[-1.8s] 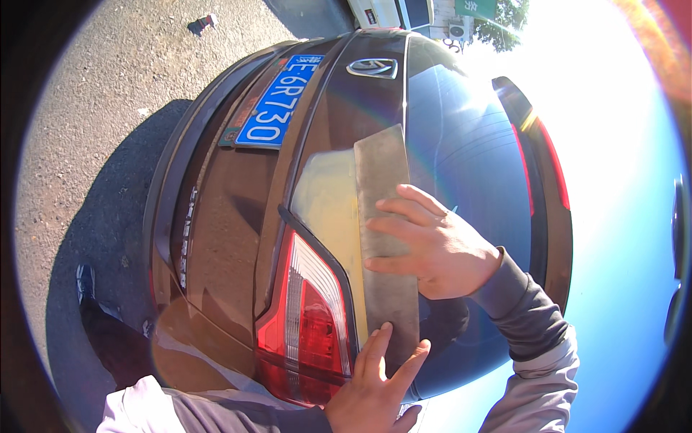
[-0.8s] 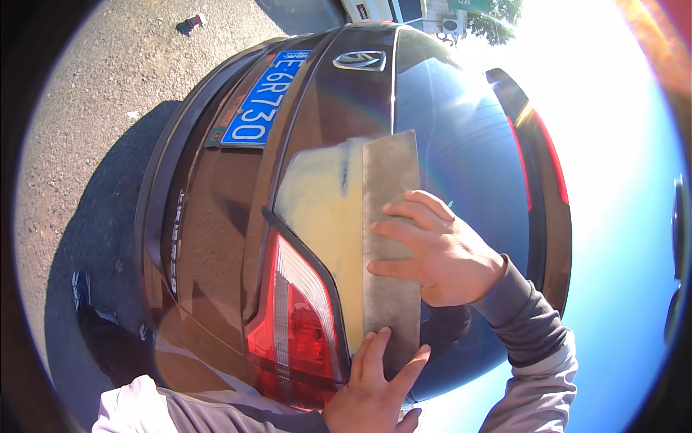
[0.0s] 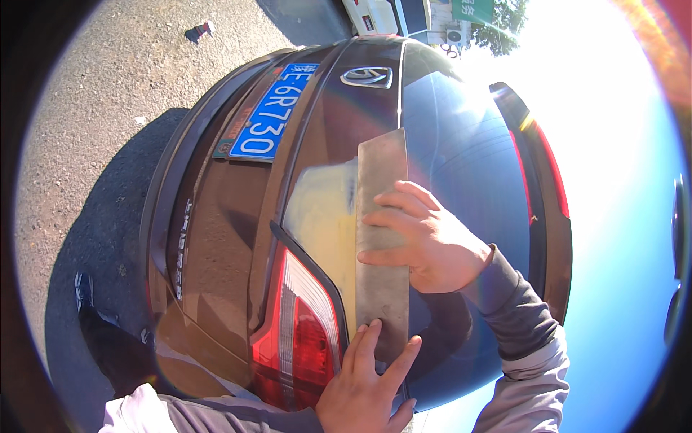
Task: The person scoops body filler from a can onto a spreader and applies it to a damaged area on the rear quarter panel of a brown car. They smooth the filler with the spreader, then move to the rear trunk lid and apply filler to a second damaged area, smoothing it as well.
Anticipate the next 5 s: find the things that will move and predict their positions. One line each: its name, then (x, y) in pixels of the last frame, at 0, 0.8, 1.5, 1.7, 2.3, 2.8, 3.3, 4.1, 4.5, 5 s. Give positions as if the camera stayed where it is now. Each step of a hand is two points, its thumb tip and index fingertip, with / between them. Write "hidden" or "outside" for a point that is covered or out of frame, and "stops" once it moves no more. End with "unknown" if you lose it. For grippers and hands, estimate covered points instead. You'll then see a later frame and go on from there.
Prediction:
long flexible metal spreader blade: (383, 251) (385, 268) (371, 266) (378, 269) (422, 277) (387, 263) (370, 259) (390, 265) (429, 272) (376, 264)
left hand: (413, 397)/(419, 345) (406, 422)/(422, 364) (401, 416)/(416, 358) (407, 417)/(422, 360) (421, 424)/(447, 373) (408, 417)/(431, 361) (401, 401)/(405, 363) (409, 415)/(430, 360) (423, 421)/(451, 369) (404, 417)/(424, 360)
right hand: (420, 262)/(374, 258) (422, 292)/(374, 286) (408, 291)/(361, 288) (416, 294)/(370, 289) (453, 308)/(415, 295) (425, 288)/(378, 283) (410, 287)/(359, 285) (427, 297)/(383, 288) (457, 306)/(419, 292) (416, 292)/(368, 289)

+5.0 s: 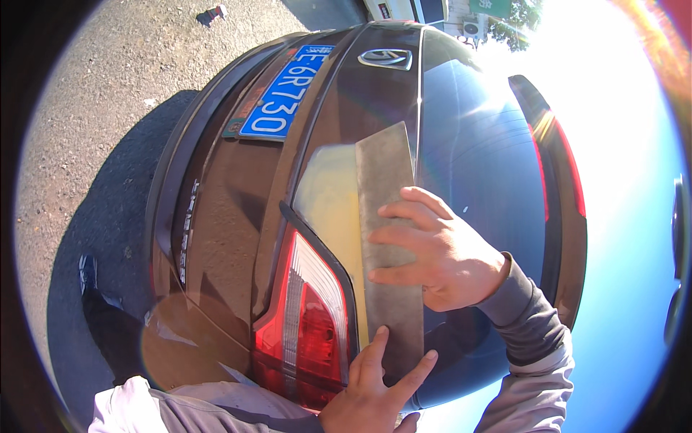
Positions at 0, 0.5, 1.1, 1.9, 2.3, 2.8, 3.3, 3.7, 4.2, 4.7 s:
long flexible metal spreader blade: (391, 251) (382, 252) (402, 257) (484, 271) (551, 332) outside outside (108, 413) (132, 430) (130, 430)
wide metal scraper smeared with yellow filler: hidden hidden hidden hidden hidden (112, 310) (112, 310) (112, 310) (108, 301) (120, 326)
left hand: (411, 416)/(438, 357) (404, 416)/(427, 355) (414, 417)/(439, 359) outside/(478, 392) outside outside (110, 387)/(103, 371) (102, 294)/(110, 287) (117, 293)/(120, 291) (133, 317)/(133, 318)
right hand: (433, 283)/(382, 278) (420, 286)/(374, 278) (440, 290)/(393, 283) (503, 311)/(473, 294) (523, 371)/(531, 344) outside outside (107, 419)/(109, 415) (126, 430)/(130, 426) outside

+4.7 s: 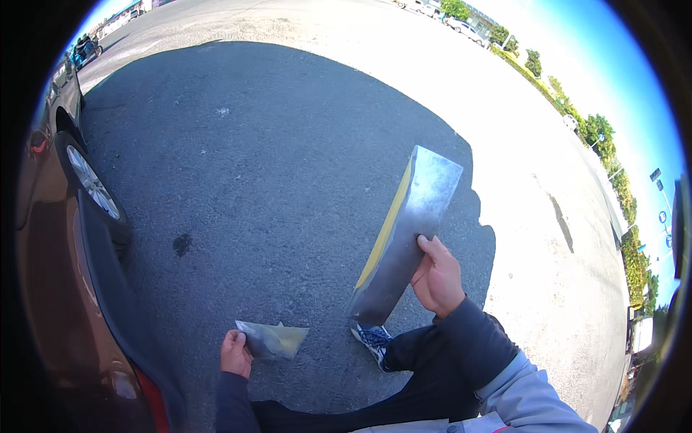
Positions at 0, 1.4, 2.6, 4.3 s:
long flexible metal spreader blade: (405, 235) (336, 277) (191, 336) (188, 343)
wide metal scraper smeared with yellow filler: (272, 340) (244, 284) (261, 432) (270, 404)
left hand: (244, 335)/(246, 333) (209, 274)/(217, 268) outside/(234, 432) (247, 413)/(246, 403)
right hand: (426, 237)/(410, 228) (359, 265)/(338, 255) (181, 329)/(184, 333) (294, 344)/(288, 334)

